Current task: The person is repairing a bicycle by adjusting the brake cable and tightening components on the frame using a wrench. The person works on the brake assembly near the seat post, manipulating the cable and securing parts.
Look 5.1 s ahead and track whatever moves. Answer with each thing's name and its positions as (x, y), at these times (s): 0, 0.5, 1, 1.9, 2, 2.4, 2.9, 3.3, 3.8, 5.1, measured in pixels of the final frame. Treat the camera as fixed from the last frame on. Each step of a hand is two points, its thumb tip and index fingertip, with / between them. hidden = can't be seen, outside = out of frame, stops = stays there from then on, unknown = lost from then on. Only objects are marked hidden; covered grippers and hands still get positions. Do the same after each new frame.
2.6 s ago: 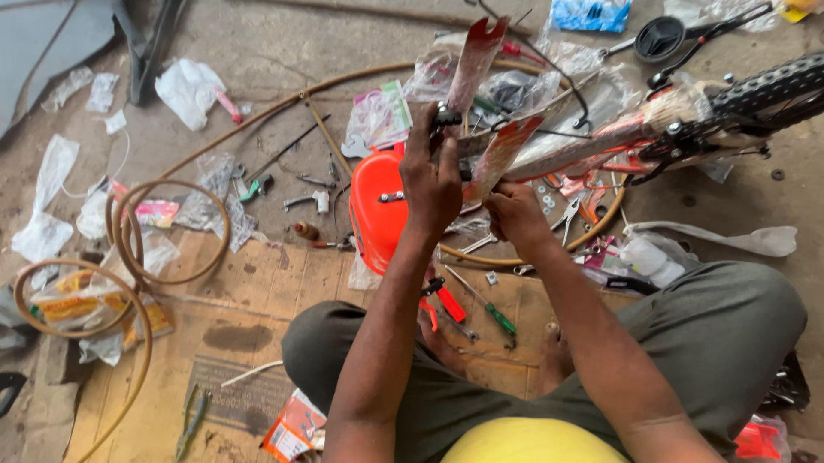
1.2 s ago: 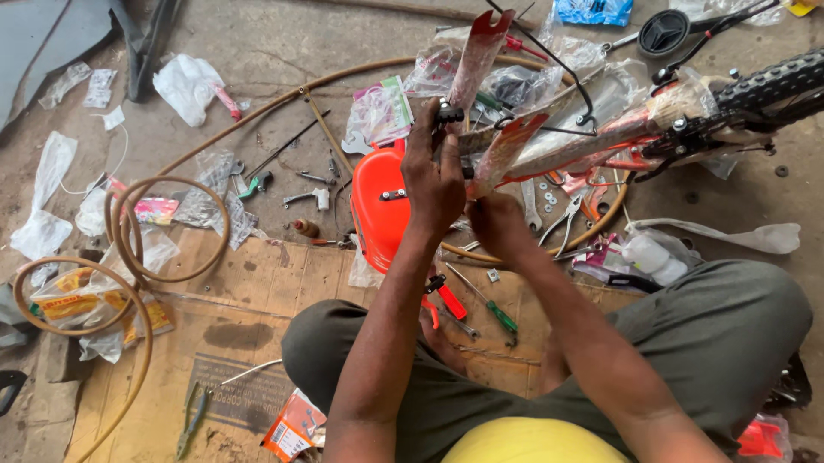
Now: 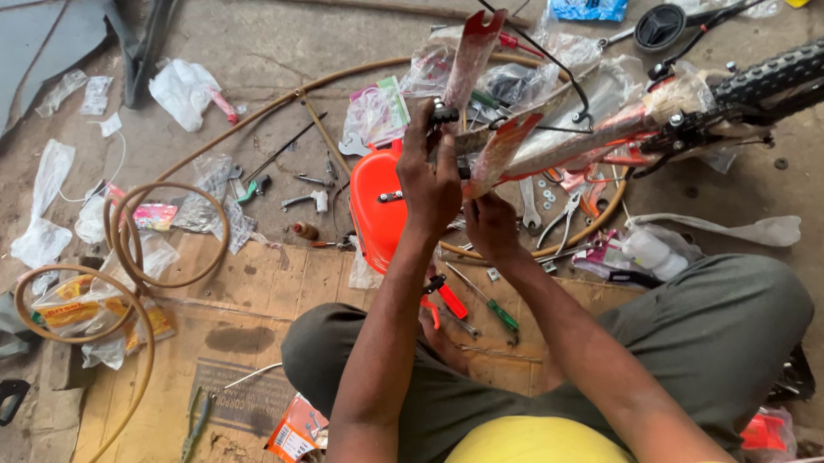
right hand: (466, 202)/(466, 193) (478, 199)/(475, 205) (465, 207)/(463, 191) (479, 197)/(473, 203) (486, 198)/(478, 204) (468, 202)/(464, 189) (478, 198)/(475, 193) (467, 204)/(465, 187) (486, 191)/(485, 192) (485, 198)/(479, 187)

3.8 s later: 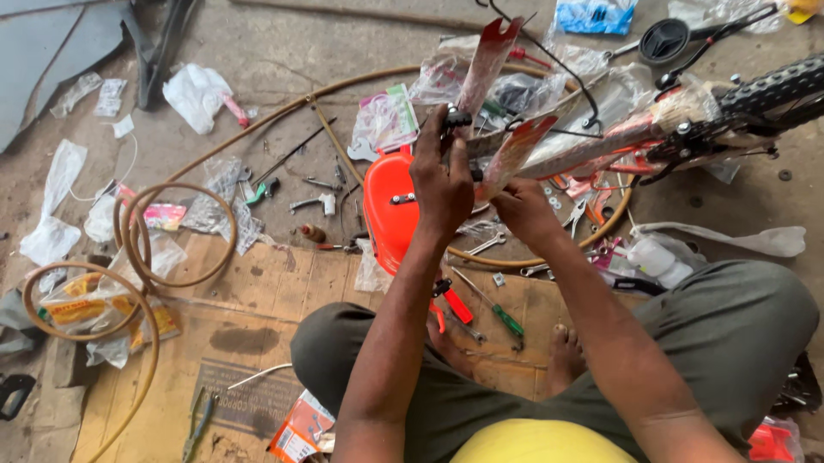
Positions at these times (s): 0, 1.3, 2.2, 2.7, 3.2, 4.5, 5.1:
right hand: (492, 195)/(491, 197) (491, 202)/(485, 191) (486, 199)/(482, 205) (473, 205)/(472, 194) (484, 200)/(482, 197) (475, 204)/(473, 191) (484, 196)/(482, 208)

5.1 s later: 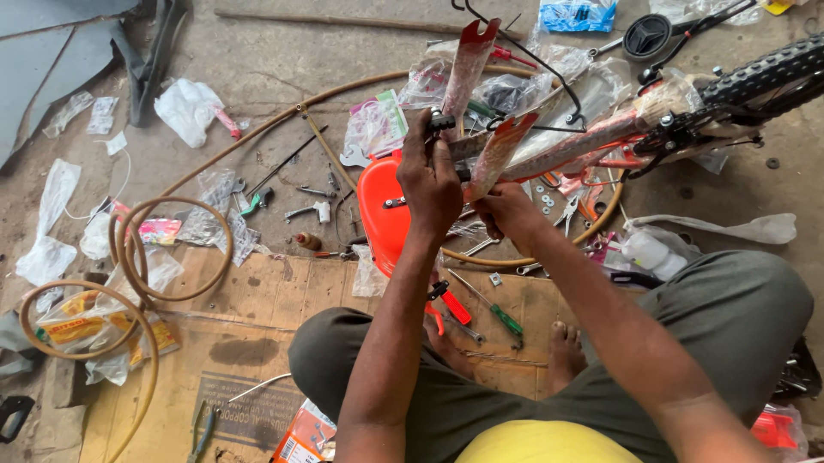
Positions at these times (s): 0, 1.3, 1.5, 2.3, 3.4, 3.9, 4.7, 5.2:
left hand: (436, 139)/(425, 109) (449, 141)/(427, 110) (447, 143)/(428, 111) (447, 142)/(429, 112) (442, 144)/(429, 115) (439, 143)/(427, 111) (436, 142)/(422, 113) (455, 144)/(433, 110)
right hand: (474, 193)/(473, 206) (476, 192)/(476, 201) (471, 193)/(471, 196) (469, 192)/(466, 184) (471, 203)/(470, 187) (472, 208)/(463, 200) (463, 199)/(461, 186) (466, 200)/(463, 186)

